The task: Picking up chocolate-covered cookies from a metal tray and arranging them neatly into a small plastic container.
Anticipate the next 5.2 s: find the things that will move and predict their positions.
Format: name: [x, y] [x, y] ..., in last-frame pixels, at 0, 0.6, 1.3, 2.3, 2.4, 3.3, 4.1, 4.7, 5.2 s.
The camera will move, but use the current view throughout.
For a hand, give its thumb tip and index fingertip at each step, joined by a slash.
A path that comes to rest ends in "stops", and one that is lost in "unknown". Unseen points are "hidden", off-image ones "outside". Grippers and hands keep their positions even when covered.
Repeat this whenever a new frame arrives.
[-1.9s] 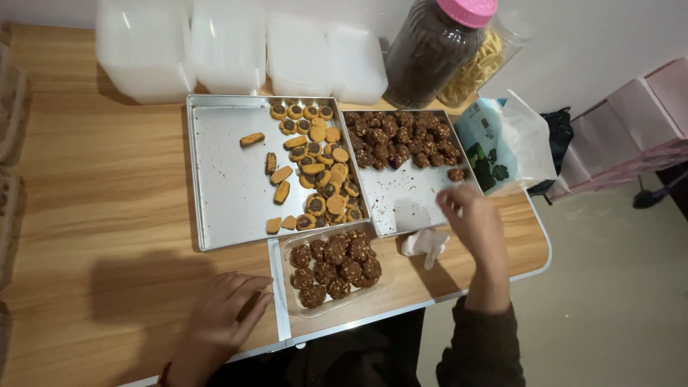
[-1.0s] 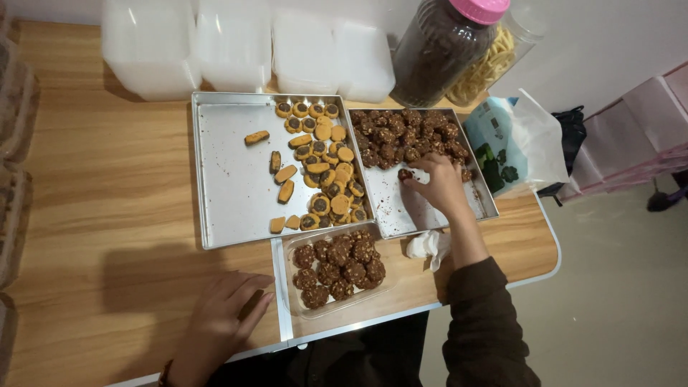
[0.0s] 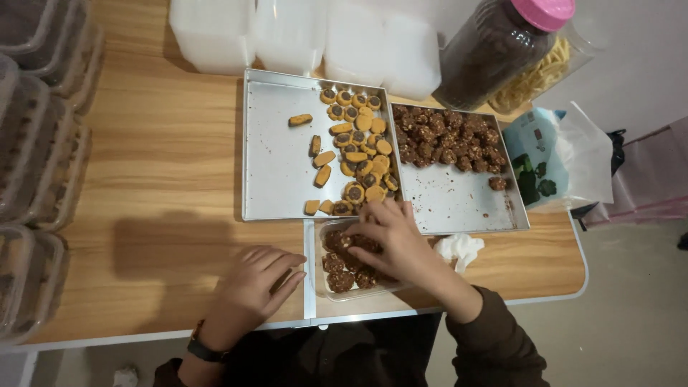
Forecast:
chocolate nut cookie: [349, 240] [350, 238] [371, 240] stops
chocolate nut cookie: [463, 163] [463, 163] [463, 163] [470, 164] [449, 183] [349, 269] [350, 257] [350, 252] [349, 249]
right hand: [348, 254]/[348, 232] [348, 248]/[346, 229] [479, 184]/[480, 175] [471, 168]/[469, 174] [455, 191]/[453, 192] [349, 284]/[347, 264] [354, 270]/[354, 242] [349, 278]/[352, 236] [348, 264]/[354, 236]

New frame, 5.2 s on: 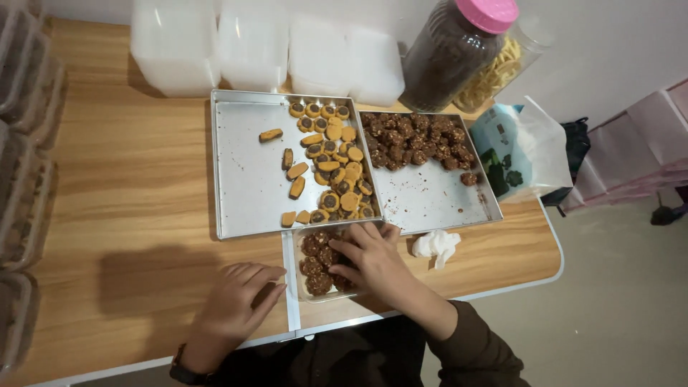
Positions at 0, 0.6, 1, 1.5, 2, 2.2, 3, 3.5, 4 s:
chocolate nut cookie: [419, 158] [419, 158] [421, 156] [417, 156] [336, 278] [332, 271] [337, 280] [345, 279] [345, 279]
right hand: [329, 271]/[332, 242] [433, 172]/[434, 162] [417, 168]/[426, 157] [423, 156]/[425, 158] [333, 286]/[341, 280] [331, 274]/[325, 263] [334, 281]/[314, 276] [352, 274]/[325, 276] [351, 260]/[333, 247]

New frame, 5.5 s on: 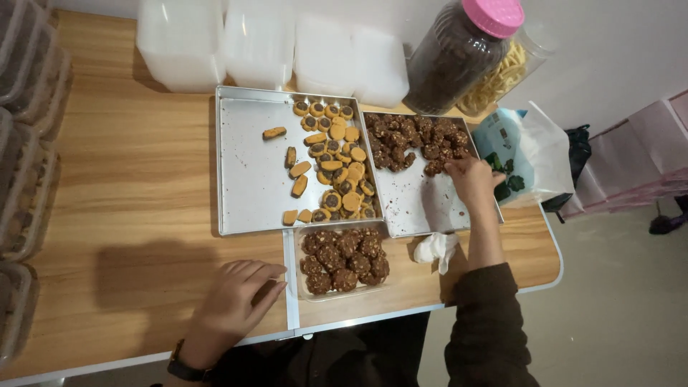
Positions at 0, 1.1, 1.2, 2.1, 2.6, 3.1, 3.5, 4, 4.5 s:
chocolate nut cookie: [434, 168] [309, 257] [309, 257] [318, 262] [320, 265] [307, 253] stops
chocolate nut cookie: [465, 185] [465, 185] [465, 185] [465, 185] [465, 185] [468, 185] [469, 185] [468, 190] [372, 232]
right hand: [449, 164]/[446, 165] [307, 254]/[311, 248] [310, 251]/[311, 248] [314, 277]/[313, 254] [322, 268]/[324, 257] [443, 186]/[442, 175] [477, 189]/[475, 177] [460, 189]/[468, 185] [370, 245]/[370, 229]

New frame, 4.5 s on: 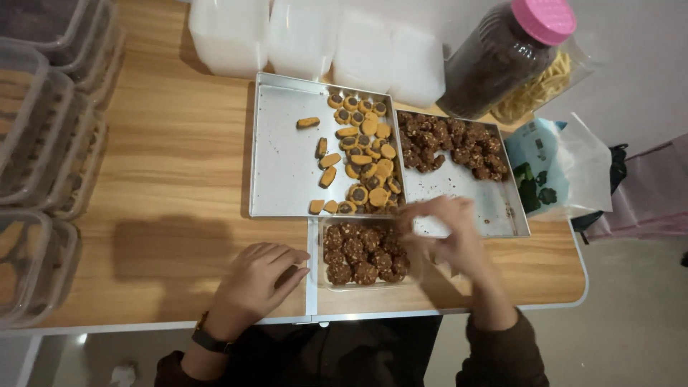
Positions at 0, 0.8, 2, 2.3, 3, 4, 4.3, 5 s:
chocolate nut cookie: [403, 225] [338, 263] [332, 260] stops
chocolate nut cookie: hidden hidden [493, 176] [493, 176] [493, 176] [498, 176] [490, 185] [391, 229]
right hand: [399, 238]/[401, 221] [338, 278]/[330, 255] [471, 268]/[477, 250] [447, 261]/[447, 258] [451, 256]/[451, 260] [501, 189]/[498, 176] [501, 191]/[497, 176] [394, 240]/[393, 223]

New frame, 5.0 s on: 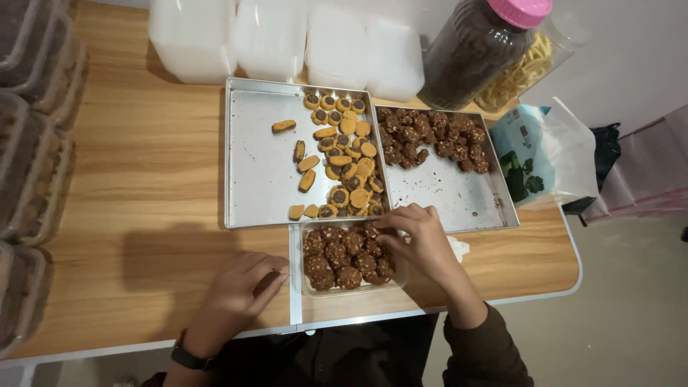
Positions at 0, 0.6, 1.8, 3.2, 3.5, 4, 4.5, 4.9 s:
left hand: [284, 276]/[286, 272] [288, 278]/[289, 269] [286, 279]/[287, 271] [287, 279]/[287, 272] [285, 279]/[287, 269] [284, 278]/[287, 269] [290, 281]/[292, 259] [310, 304]/[315, 268]
right hand: [378, 241]/[375, 224] [371, 242]/[377, 223] [369, 256]/[374, 230] [353, 286]/[351, 268] [354, 281]/[354, 266] [350, 288]/[350, 281] [345, 280]/[339, 268] [345, 276]/[337, 258]

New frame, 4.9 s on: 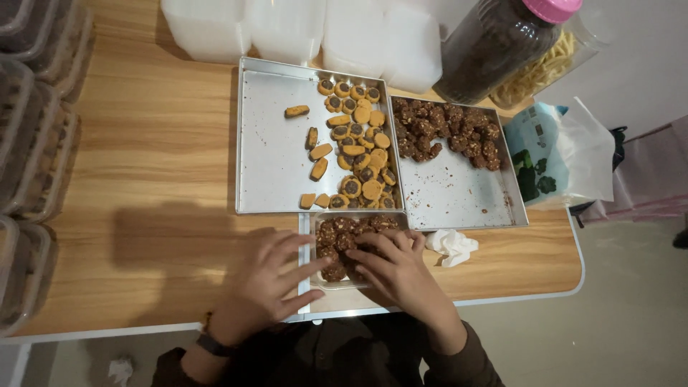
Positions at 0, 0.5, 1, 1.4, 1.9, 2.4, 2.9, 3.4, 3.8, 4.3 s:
chocolate nut cookie: hidden [460, 144] [460, 144] [460, 144] [460, 144] [462, 140] [349, 266] [343, 274] stops
left hand: [321, 295]/[328, 260] [338, 295]/[342, 267] [340, 287]/[336, 262] [342, 287]/[334, 262] [344, 300]/[340, 264] [342, 295]/[338, 254] [345, 310]/[336, 261] [338, 308]/[342, 277] [351, 312]/[352, 247] [369, 315]/[377, 255]
right hand: [357, 269]/[349, 250] [356, 251]/[348, 245] [347, 294]/[345, 274] [353, 293]/[357, 279] [478, 166]/[474, 157] [466, 148]/[467, 151] [352, 279]/[350, 270] [404, 253]/[400, 240] [443, 262]/[443, 254] [444, 255]/[441, 251]

